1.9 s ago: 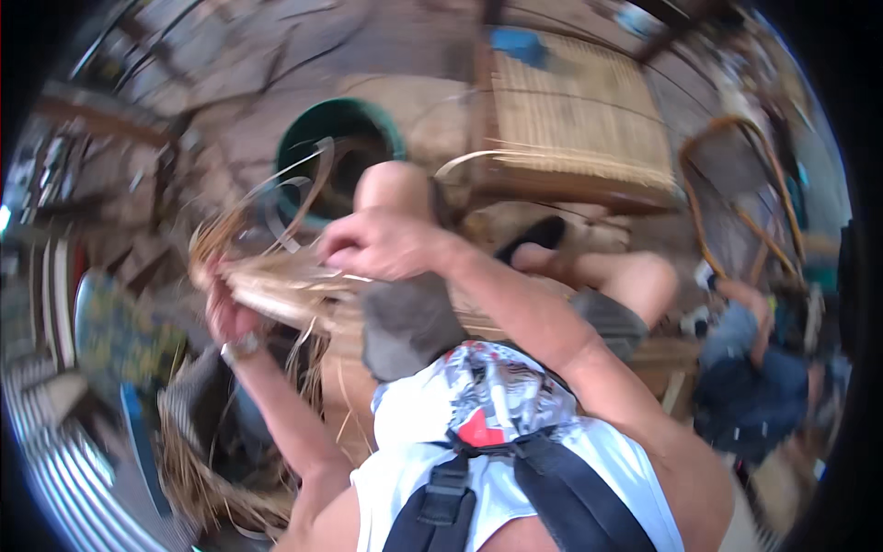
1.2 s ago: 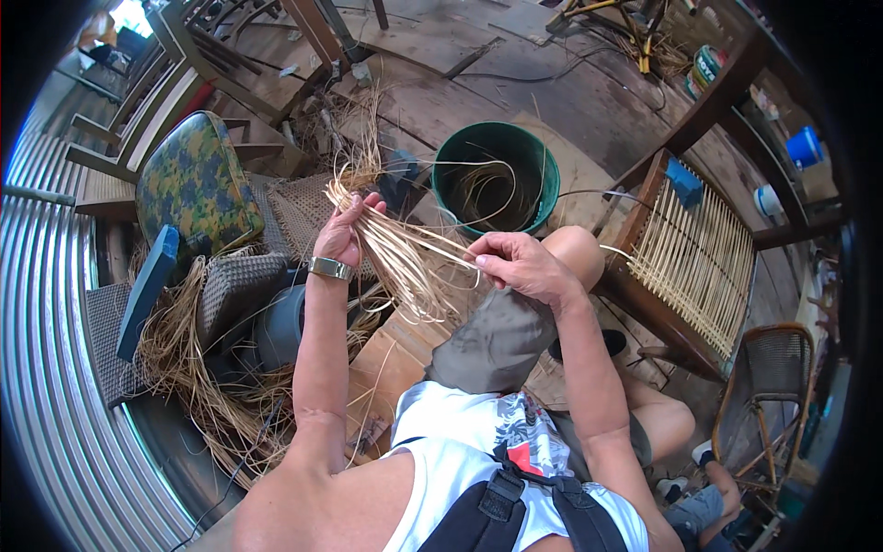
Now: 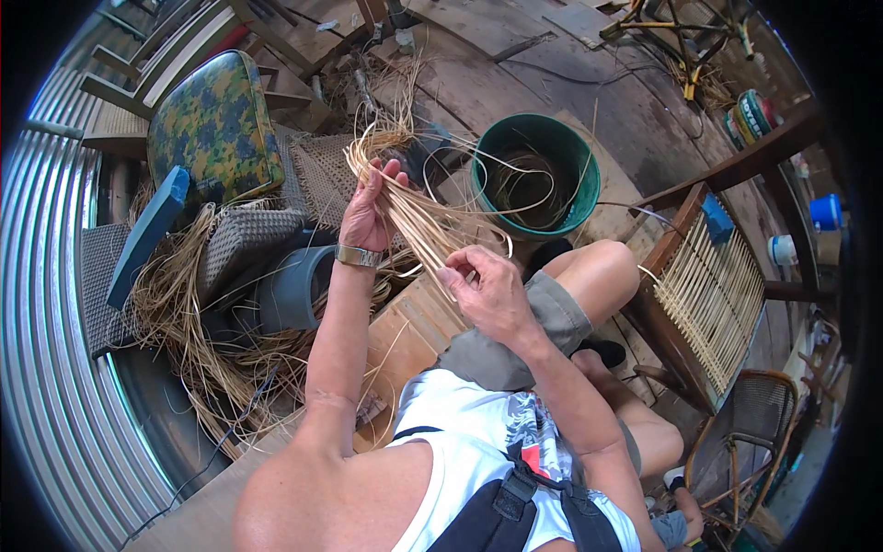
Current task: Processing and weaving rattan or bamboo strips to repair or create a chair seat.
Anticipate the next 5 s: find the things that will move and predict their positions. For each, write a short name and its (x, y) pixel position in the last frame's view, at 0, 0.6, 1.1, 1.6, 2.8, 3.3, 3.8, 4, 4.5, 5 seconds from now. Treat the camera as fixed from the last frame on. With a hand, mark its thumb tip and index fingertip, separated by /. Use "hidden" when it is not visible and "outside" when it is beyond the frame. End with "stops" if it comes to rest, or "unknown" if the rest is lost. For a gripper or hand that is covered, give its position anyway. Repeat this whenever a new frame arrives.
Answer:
bundle of rattan strips: (404, 210) (401, 225) (406, 235) (406, 242) (375, 229) (330, 244) (387, 255) stops
single long rattan strip: hidden (434, 233) (441, 232) (463, 254) (609, 329) (576, 402) (597, 431) (589, 428) (668, 346) (636, 321)
left hand: (367, 175)/(378, 161) (367, 188)/(384, 179) (369, 194)/(385, 182) (371, 201)/(386, 187) (339, 180)/(347, 191) (326, 218)/(310, 217) (443, 278)/(437, 272) (410, 329)/(393, 332) (664, 243)/(679, 201) (473, 146)/(449, 145)
right hand: (448, 271)/(454, 268) (457, 253)/(456, 251) (449, 248)/(450, 251) (447, 250)/(452, 243) (795, 405)/(793, 404) (737, 442)/(733, 427) (743, 390)/(741, 391) (724, 384)/(724, 389) (689, 371)/(687, 372) (684, 394)/(680, 401)

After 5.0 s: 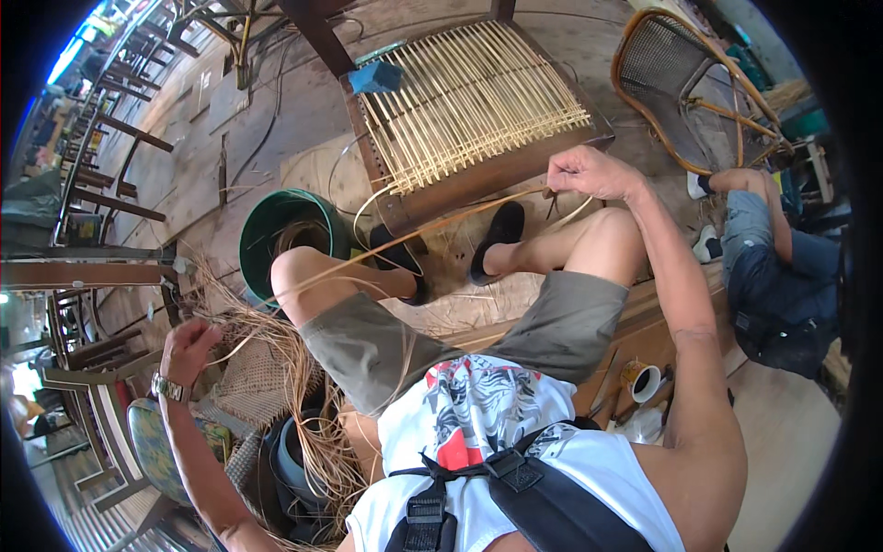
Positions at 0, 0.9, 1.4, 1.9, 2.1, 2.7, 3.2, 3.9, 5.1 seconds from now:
single long rattan strip: (400, 240) (372, 253) (332, 216) (473, 169) (470, 209) (423, 222) (335, 268) (323, 294) (336, 329)
left hand: (214, 329)/(211, 343) (195, 360)/(193, 369) (56, 411)/(55, 405) (194, 187)/(194, 155) (444, 224)/(441, 202) (290, 258)/(284, 271) (237, 319)/(238, 326) (248, 364)/(253, 367) (205, 421)/(199, 414)
right hand: (549, 183)/(558, 189) (586, 158)/(603, 159) (661, 134)/(671, 141) (553, 184)/(542, 183) (508, 206)/(504, 208) (560, 199)/(569, 205) (525, 191)/(539, 192) (498, 145)/(513, 145) (400, 311)/(401, 315)

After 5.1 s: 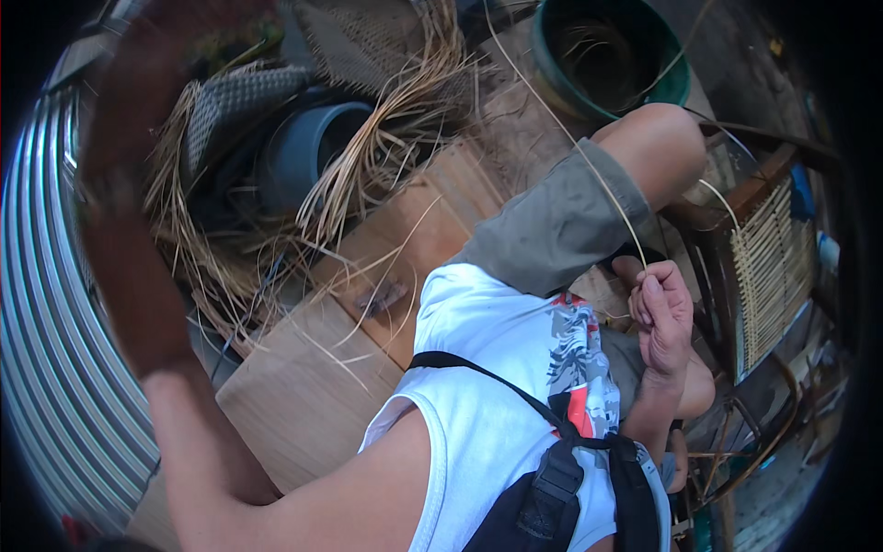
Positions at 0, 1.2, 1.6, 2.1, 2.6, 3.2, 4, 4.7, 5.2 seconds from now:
single long rattan strip: (593, 172) (715, 220) (753, 249) (751, 244) (746, 236) (837, 288) (814, 299) (662, 254) (696, 326)
wooden block shaving tool: hidden hidden hidden hidden hidden (731, 239) (722, 191) (740, 215) (740, 215)
left hand: (407, 10)/outside (281, 258)/(270, 235) (272, 262)/(263, 236) (250, 252)/(255, 217) (133, 43)/(127, 42) (745, 217)/(737, 222) (752, 206)/(728, 180) unknown
right hand: (661, 283)/(654, 280) (701, 272)/(695, 266) (729, 302)/(726, 297) (728, 315)/(726, 310) (727, 325)/(726, 318) (812, 337)/(812, 327) (768, 371)/(771, 363) (644, 308)/(641, 303) (669, 339)/(666, 331)

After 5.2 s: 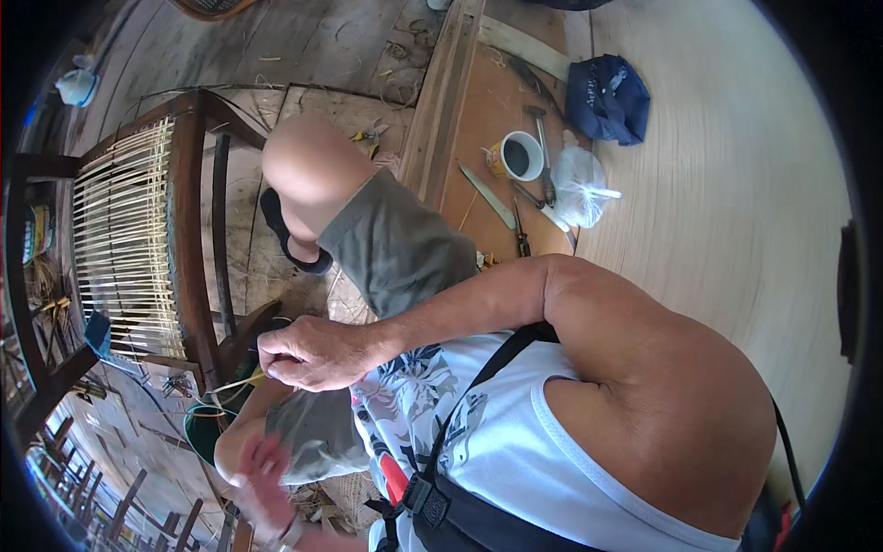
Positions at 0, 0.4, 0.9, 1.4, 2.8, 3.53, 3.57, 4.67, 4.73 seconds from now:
single long rattan strip: (241, 382) (207, 358) (255, 415) (252, 411) (260, 380) (239, 430) (227, 441) (139, 434) (136, 429)
flat metal blade: (549, 214) (549, 214) (549, 214) (549, 214) (273, 338) hidden hidden (147, 475) (154, 484)
left hand: (224, 472)/(237, 434) (235, 368)/(231, 345) (220, 411)/(218, 396) (216, 404)/(217, 391) (282, 384)/(282, 374) (186, 458)/(190, 451) (175, 469)/(177, 463) (136, 455)/(137, 446) (141, 460)/(143, 454)
right hand: (277, 376)/(280, 373) (379, 281)/(375, 278) (487, 266)/(498, 245) (535, 257)/(541, 241) (316, 322)/(311, 320) (272, 399)/(272, 392) (274, 397)/(275, 390) (135, 415)/(142, 409) (120, 397)/(127, 389)

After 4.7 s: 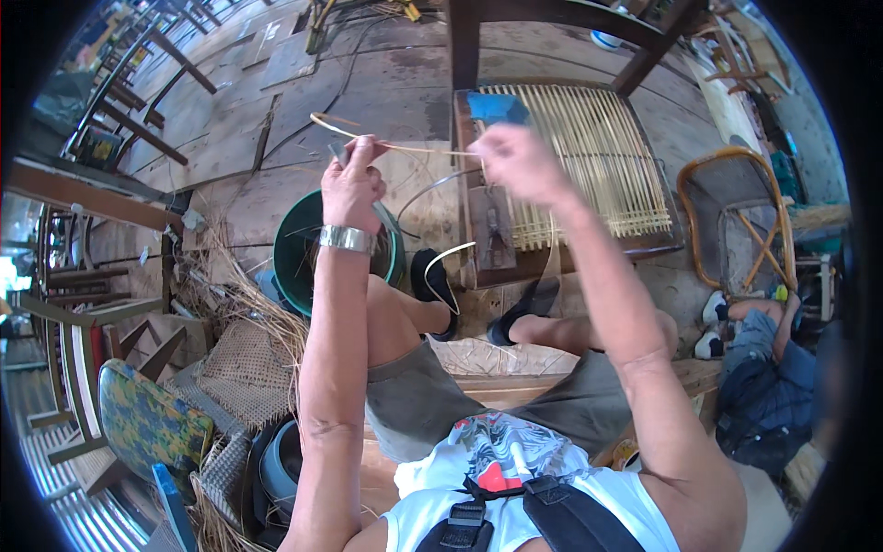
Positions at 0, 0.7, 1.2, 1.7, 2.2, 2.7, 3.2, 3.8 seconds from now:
single long rattan strip: (421, 149) (350, 128) (218, 197) (230, 220) (267, 244) (267, 236) (274, 227) (283, 188)
blue sponge: (497, 109) (382, 116) (367, 123) (259, 249) (290, 172) (288, 213) (359, 141) (289, 233)
flat metal blade: (339, 155) (302, 131) (89, 285) (191, 205) (231, 337) (223, 249) (239, 253) (257, 258)
left hand: (366, 139)/(371, 142) (325, 125)/(327, 126) (112, 252)/(117, 250) (214, 191)/(218, 191) (258, 325)/(262, 337) (242, 233)/(254, 244) (200, 346)/(194, 351) (283, 246)/(288, 260)
right hand: (476, 147)/(477, 157) (362, 116)/(368, 98) (354, 133)/(359, 112) (225, 254)/(234, 246) (272, 139)/(272, 152) (270, 178)/(271, 193) (339, 113)/(337, 128) (267, 202)/(269, 212)

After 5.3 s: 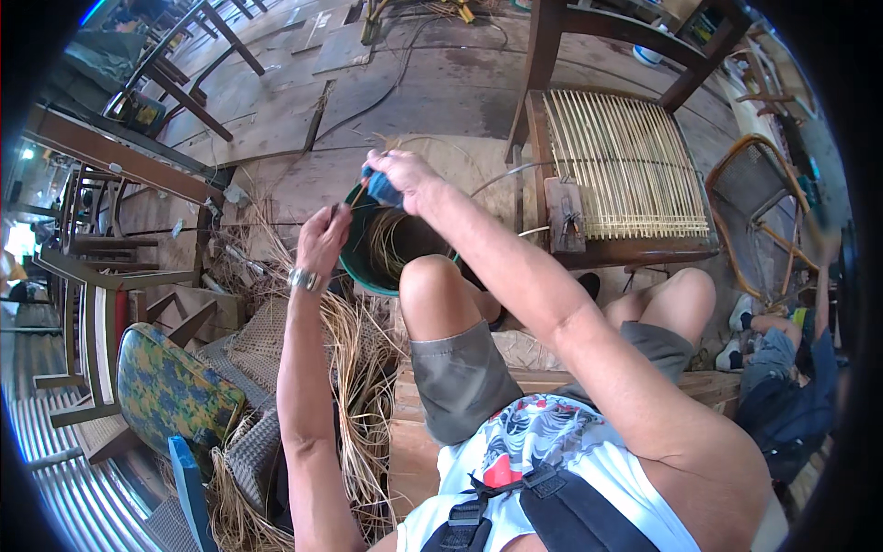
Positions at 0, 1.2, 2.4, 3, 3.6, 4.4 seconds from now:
single long rattan strip: (356, 193) (330, 292) (537, 124) (546, 189) (564, 194) (551, 205)
blue sponge: (382, 186) (563, 103) (581, 114) stops
flat metal blade: (334, 214) hidden hidden (520, 215) (510, 172) hidden
left hand: (343, 212)/(348, 221) (295, 271)/(292, 271) (462, 106)/(449, 111) (530, 215)/(520, 217) (537, 167)/(536, 164) (486, 161)/(489, 182)
right hand: (373, 150)/(372, 162) (541, 125)/(553, 92) (583, 247)/(579, 247) (574, 208)/(572, 211) (594, 224)/(593, 225) (589, 249)/(591, 247)

